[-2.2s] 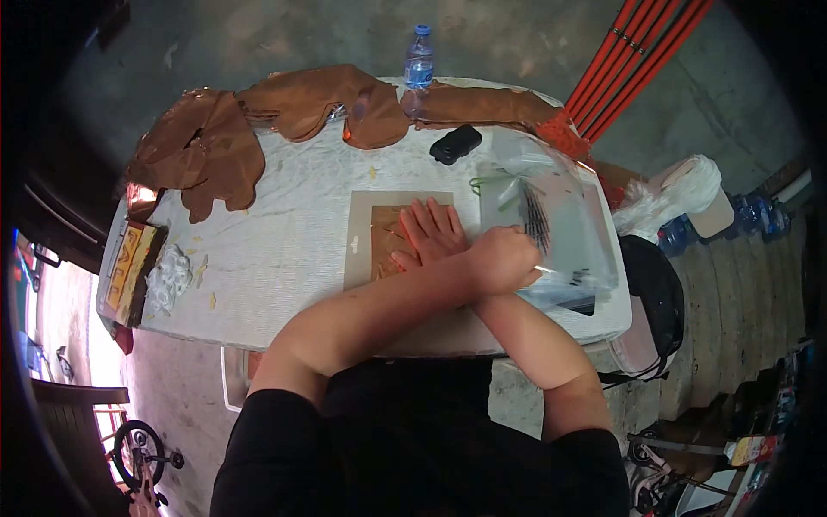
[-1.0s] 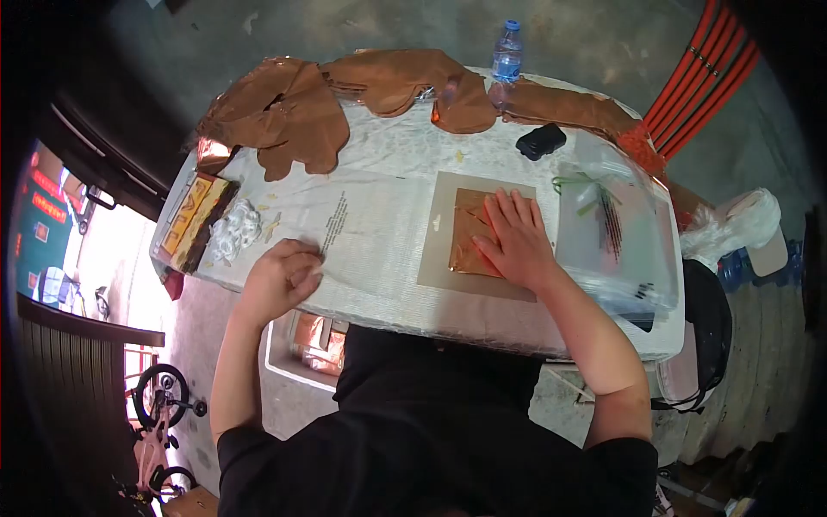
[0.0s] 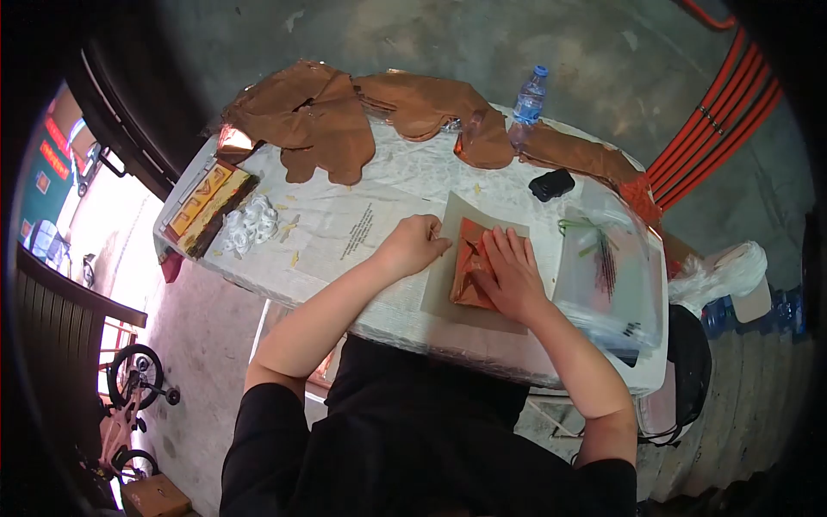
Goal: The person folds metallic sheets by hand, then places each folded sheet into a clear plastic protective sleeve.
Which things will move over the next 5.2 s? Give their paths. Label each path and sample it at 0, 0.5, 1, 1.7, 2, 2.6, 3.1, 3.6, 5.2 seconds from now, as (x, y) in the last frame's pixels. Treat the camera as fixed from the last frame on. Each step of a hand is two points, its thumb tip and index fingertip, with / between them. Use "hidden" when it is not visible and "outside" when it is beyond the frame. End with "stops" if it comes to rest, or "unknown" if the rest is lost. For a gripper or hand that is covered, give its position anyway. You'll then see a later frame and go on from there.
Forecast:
clear plastic sleeve with warning text: (371, 234) (361, 238) (365, 238) (370, 236) (372, 238) (376, 235) (376, 245) (379, 244) (371, 255)
left hand: (450, 243)/(430, 246) (418, 249)/(410, 233) (408, 240)/(401, 238) (415, 246)/(405, 244) (421, 253)/(413, 249) (414, 274)/(414, 259) (409, 298)/(415, 267) (422, 275)/(410, 257) (414, 276)/(399, 241)

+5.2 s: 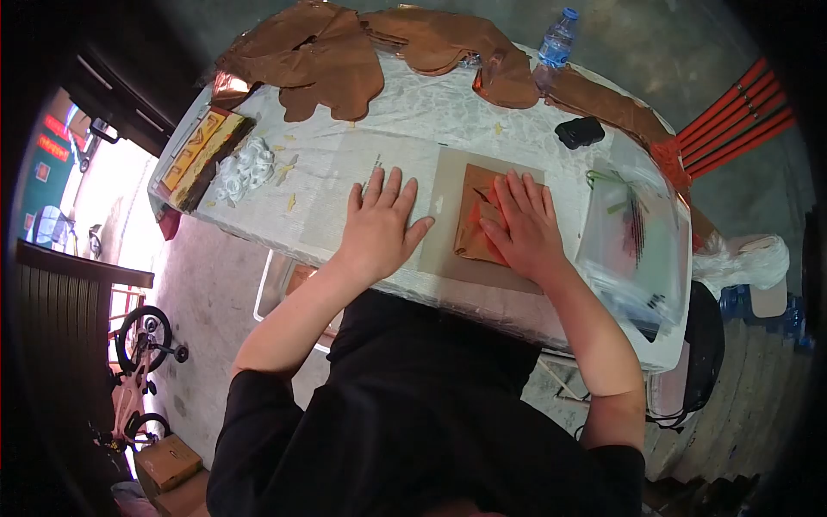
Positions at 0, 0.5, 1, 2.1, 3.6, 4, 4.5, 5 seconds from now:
clear plastic sleeve with warning text: (376, 196) (378, 195) (378, 195) (397, 204) (399, 205) (401, 203) (404, 200) (415, 204)
left hand: (424, 221)/(409, 181) (430, 247)/(430, 210) (421, 235)/(408, 237) (453, 215)/(439, 215) (443, 261)/(458, 197) (441, 258)/(462, 195) (445, 256)/(461, 194) (464, 264)/(477, 201)

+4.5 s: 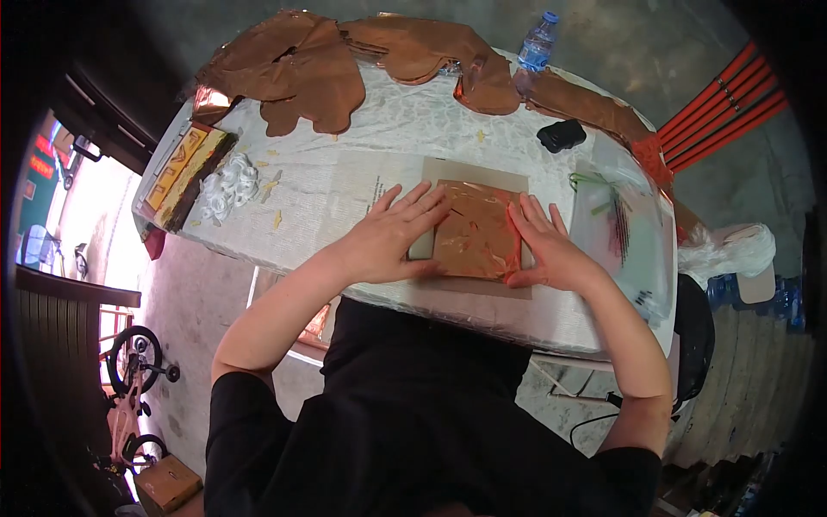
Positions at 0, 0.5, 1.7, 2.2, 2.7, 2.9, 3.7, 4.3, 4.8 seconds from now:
folded copper foil sheet: (476, 231) (469, 229) (474, 235) (432, 229) (429, 229) (424, 228) (416, 197) stops
gray cardboard backing card: (473, 229) (469, 228) (470, 231) (426, 223) (421, 224) (418, 221) (416, 193) stops
clear plastic sleeve with warning text: (390, 213) (401, 216) (404, 219) (416, 224) (415, 224) (412, 221) (413, 191) (410, 187) (418, 187)
left hand: (434, 267)/(447, 205) (454, 274)/(464, 210) (454, 276)/(456, 201) (460, 277)/(464, 203) (440, 272)/(435, 214) (456, 293)/(450, 229) (441, 305)/(455, 260) (443, 308)/(454, 260) (374, 148)/(373, 137)

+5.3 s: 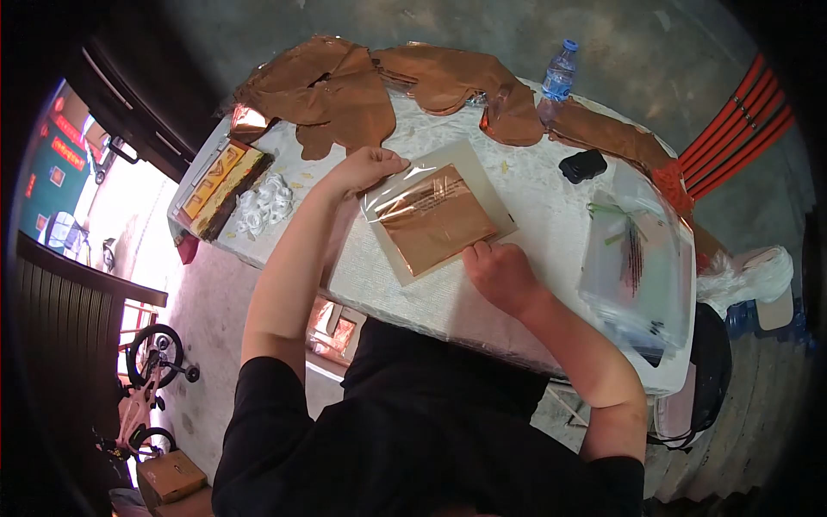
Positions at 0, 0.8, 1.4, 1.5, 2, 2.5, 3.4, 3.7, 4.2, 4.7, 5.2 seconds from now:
folded copper foil sheet: (437, 221) (449, 252) (446, 249) (446, 249) (444, 246) (443, 244) (449, 249) (445, 243) stops
gray cardboard backing card: (438, 215) (453, 245) (451, 245) (451, 244) (445, 239) (445, 238) (447, 243) (445, 237) (449, 235) stops
clear plastic sleeve with warning text: (438, 215) (453, 245) (451, 245) (451, 244) (445, 239) (445, 238) (447, 243) (445, 237) (449, 235) stops
left hand: (406, 162)/(404, 177) (433, 187)/(430, 196) (432, 186)/(418, 180) (430, 179)/(420, 170) (431, 289)/(429, 269) (426, 290)/(425, 265) (440, 342)/(453, 318) (439, 336)/(452, 312) (429, 294)/(437, 283) (440, 178)/(435, 173) (436, 177)/(431, 182)
right hand: (478, 264)/(478, 264) (485, 173)/(488, 180) (487, 179)/(501, 182) (490, 173)/(504, 175) (481, 285)/(488, 274) (481, 287)/(483, 281) (474, 295)/(480, 290) (465, 289)/(475, 287) (467, 283)/(470, 281) (467, 284)/(473, 286) (471, 290)/(473, 290)

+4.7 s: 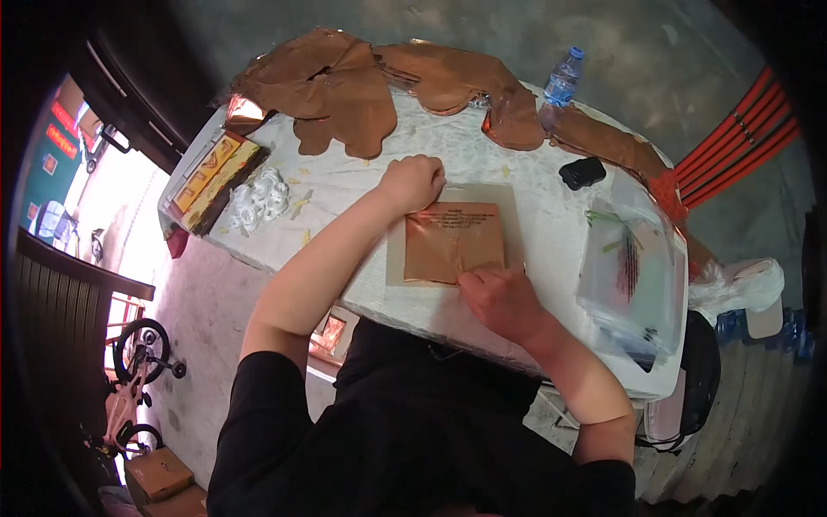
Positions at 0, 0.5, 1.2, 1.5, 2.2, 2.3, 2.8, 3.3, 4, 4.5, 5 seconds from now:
left hand: (441, 179)/(436, 173) (438, 178)/(433, 183) (432, 184)/(429, 185) (430, 188)/(426, 187) (426, 187)/(418, 176) (420, 184)/(414, 167) (448, 338)/(461, 311) (448, 341)/(461, 313) (489, 272)/(494, 252) (487, 276)/(496, 249) (483, 270)/(486, 253)
right hand: (467, 288)/(474, 290) (471, 294)/(474, 294) (472, 294)/(473, 294) (472, 296)/(474, 294) (471, 294)/(472, 291) (466, 289)/(468, 285) (465, 283)/(471, 279) (482, 281)/(488, 271) (661, 243)/(663, 242) (630, 206)/(633, 205) (637, 242)/(642, 246)

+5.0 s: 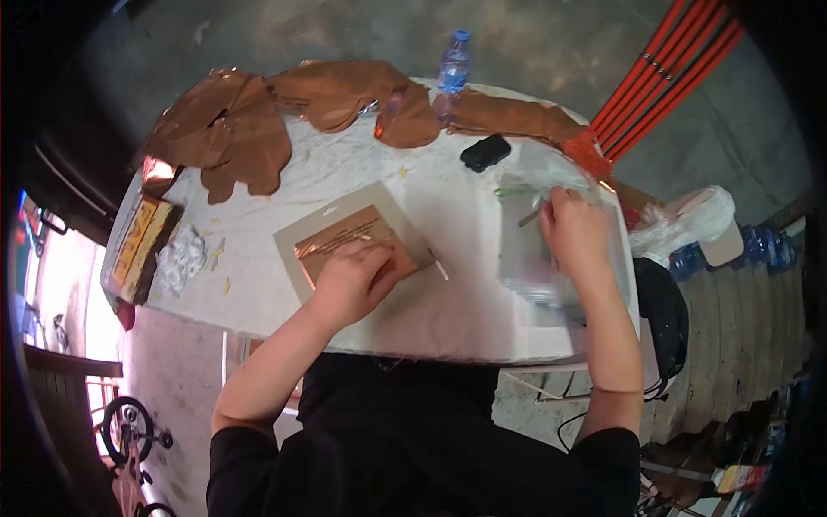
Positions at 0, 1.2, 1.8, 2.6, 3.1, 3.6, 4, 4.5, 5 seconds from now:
folded copper foil sheet: (353, 252) (351, 259) (353, 262) (352, 262) (353, 270) (346, 269) (343, 266) (336, 264) (334, 265)
gray cardboard backing card: (353, 247) (347, 253) (348, 257) (347, 257) (350, 264) (345, 263) (339, 260) (332, 259) (328, 259)
clear plastic sleeve with warning text: (353, 247) (350, 251) (348, 257) (347, 257) (350, 264) (345, 263) (339, 260) (332, 259) (328, 259)
thin plastic strip: (531, 216) (432, 255) hidden hidden hidden hidden hidden hidden hidden
left hand: (393, 277)/(390, 260) (371, 276)/(376, 261) (334, 298)/(335, 266) (331, 299)/(338, 265) (333, 350)/(333, 332) (315, 327)/(315, 323) (313, 323)/(310, 320) (312, 321)/(308, 315) (311, 320)/(306, 311)
right hand: (550, 207)/(557, 210) (432, 270)/(440, 263) (374, 324)/(371, 312) (560, 193)/(560, 202) (483, 309)/(492, 303) (434, 272)/(434, 265) (418, 249)/(421, 246) (407, 249)/(414, 244) (408, 248)/(410, 238)

